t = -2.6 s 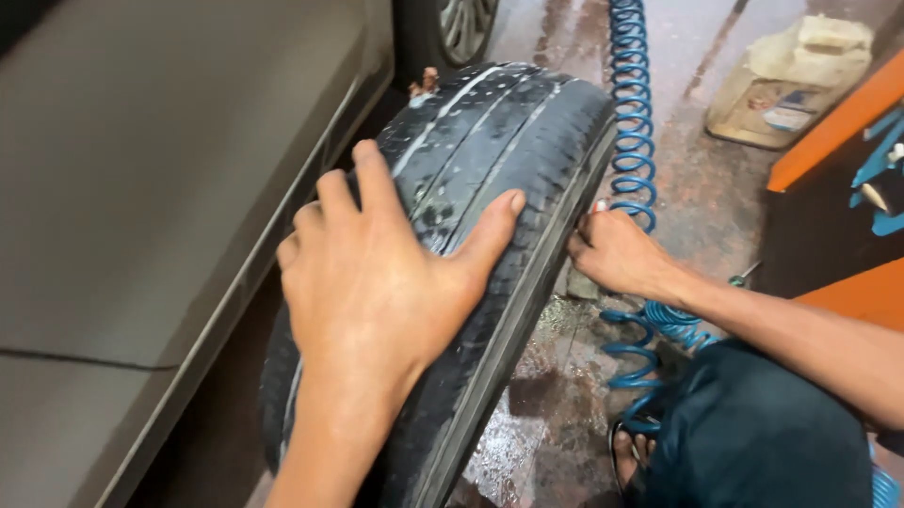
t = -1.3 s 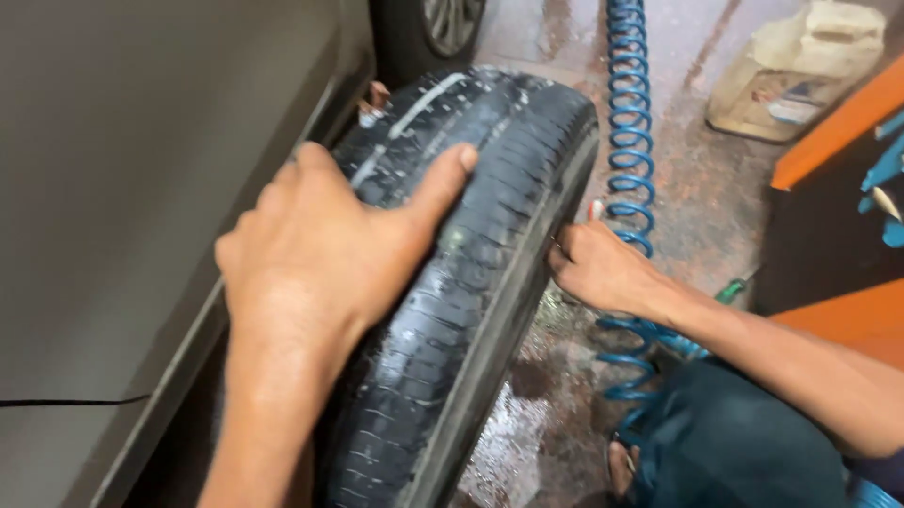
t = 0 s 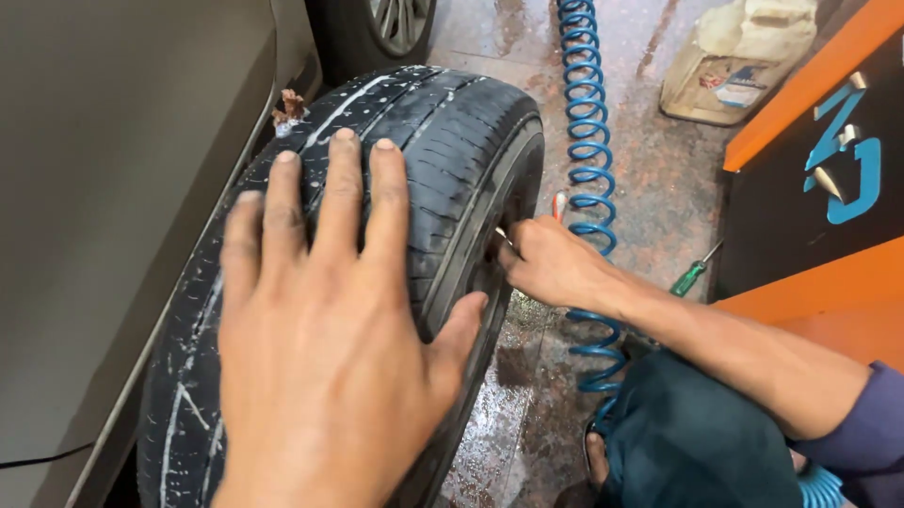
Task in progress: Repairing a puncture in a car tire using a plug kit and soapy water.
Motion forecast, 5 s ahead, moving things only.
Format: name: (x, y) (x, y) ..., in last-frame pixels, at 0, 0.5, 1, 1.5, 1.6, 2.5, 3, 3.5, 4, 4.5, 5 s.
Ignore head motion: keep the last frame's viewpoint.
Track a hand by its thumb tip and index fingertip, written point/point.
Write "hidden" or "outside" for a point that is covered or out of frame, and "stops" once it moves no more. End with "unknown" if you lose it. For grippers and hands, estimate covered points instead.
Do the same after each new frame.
black car tire on steel rim: (353, 282) (400, 284) (407, 259) (393, 281) (394, 279) (369, 310) (371, 318) (368, 321) (365, 321) stops
blue air hose with brass chuck: (506, 237) (506, 232) (504, 227) (506, 225) (507, 224) (519, 232) (523, 233) (525, 232) hidden hidden hidden
left hand: (474, 303)/(373, 144) (518, 187)/(381, 174) (497, 224)/(386, 178) (494, 218)/(392, 174) (495, 216)/(393, 173) (502, 223)/(396, 161) (498, 221)/(398, 160) stops
right hand: (502, 249)/(527, 258) (505, 245)/(518, 248) (499, 235)/(517, 245) (502, 234)/(513, 243) (502, 233)/(514, 241) (504, 235)/(525, 242) (501, 224)/(530, 245) stops

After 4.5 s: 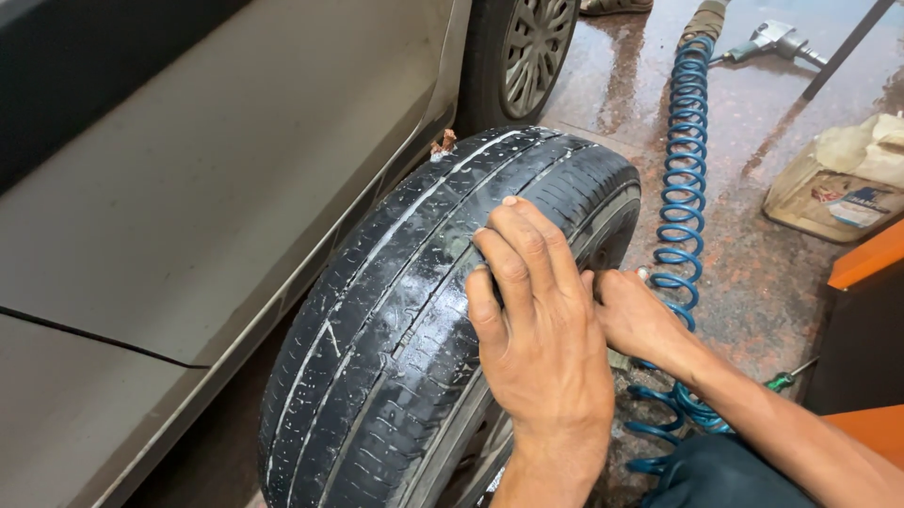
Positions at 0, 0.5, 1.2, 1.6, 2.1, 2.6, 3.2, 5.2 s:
left hand: (575, 268)/(509, 200) (571, 268)/(509, 203) (555, 269)/(507, 203) (550, 272)/(505, 205) stops
right hand: (574, 281)/(590, 302) (574, 278)/(593, 305) (574, 300)/(586, 302) (576, 301)/(587, 302) (575, 304)/(582, 298) (572, 306)/(580, 299) (573, 306)/(581, 299) (563, 287)/(584, 304)

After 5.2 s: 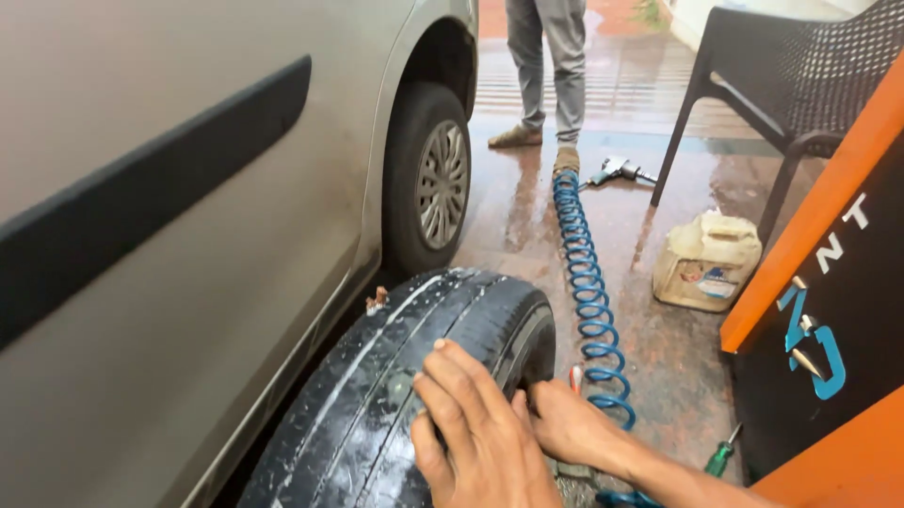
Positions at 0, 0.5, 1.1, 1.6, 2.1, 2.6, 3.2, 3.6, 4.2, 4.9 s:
black car tire on steel rim: hidden hidden (417, 388) (421, 423) (435, 441) (446, 465) (435, 476) (441, 471) (426, 478) (419, 478)
blue air hose with brass chuck: hidden (518, 398) (523, 404) (504, 407) (482, 423) (480, 422) (478, 417) (470, 420) (480, 417) (485, 417)
right hand: (511, 406)/(534, 418) (510, 407)/(518, 404) (519, 410)/(537, 413) (511, 408)/(518, 408) (485, 423)/(491, 426) (488, 426)/(495, 433) (493, 422)/(494, 429) stops

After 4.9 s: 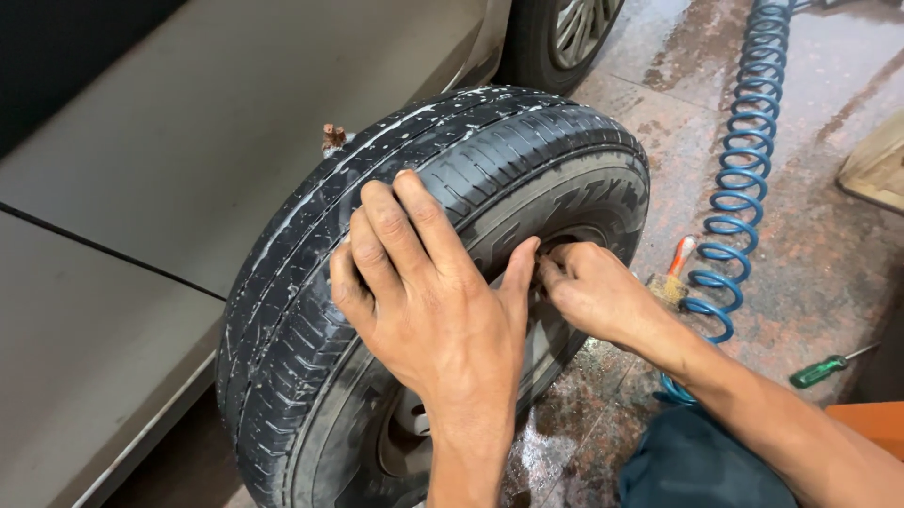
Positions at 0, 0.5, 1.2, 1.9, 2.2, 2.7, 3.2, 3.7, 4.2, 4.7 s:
black car tire on steel rim: (431, 296) (424, 295) (413, 294) (409, 274) (404, 287) (408, 299) (459, 257) (466, 253) (449, 257) (435, 244)
blue air hose with brass chuck: (544, 260) (547, 259) (552, 261) (547, 259) (550, 260) (551, 265) (755, 402) (815, 315) stops
cut-open cream plastic jug: (877, 167) (877, 167) (877, 167) (877, 167) (877, 167) (877, 167) (877, 167) (877, 167) (886, 159) (805, 217)
left hand: (530, 247)/(398, 175) (530, 245)/(400, 177) (525, 246)/(397, 174) (531, 243)/(402, 183) (529, 244)/(400, 177) (536, 247)/(403, 177) (425, 253)/(402, 246) (405, 196)/(404, 195) (392, 251)/(387, 252) (331, 281)/(328, 284)
right hand: (546, 266)/(546, 276) (543, 265)/(545, 277) (545, 266)/(549, 275) (545, 265)/(553, 277) (543, 265)/(549, 278) (554, 280)/(560, 294) (770, 426)/(783, 425) (846, 173)/outside (856, 166)/(877, 169) (672, 247)/(669, 241)

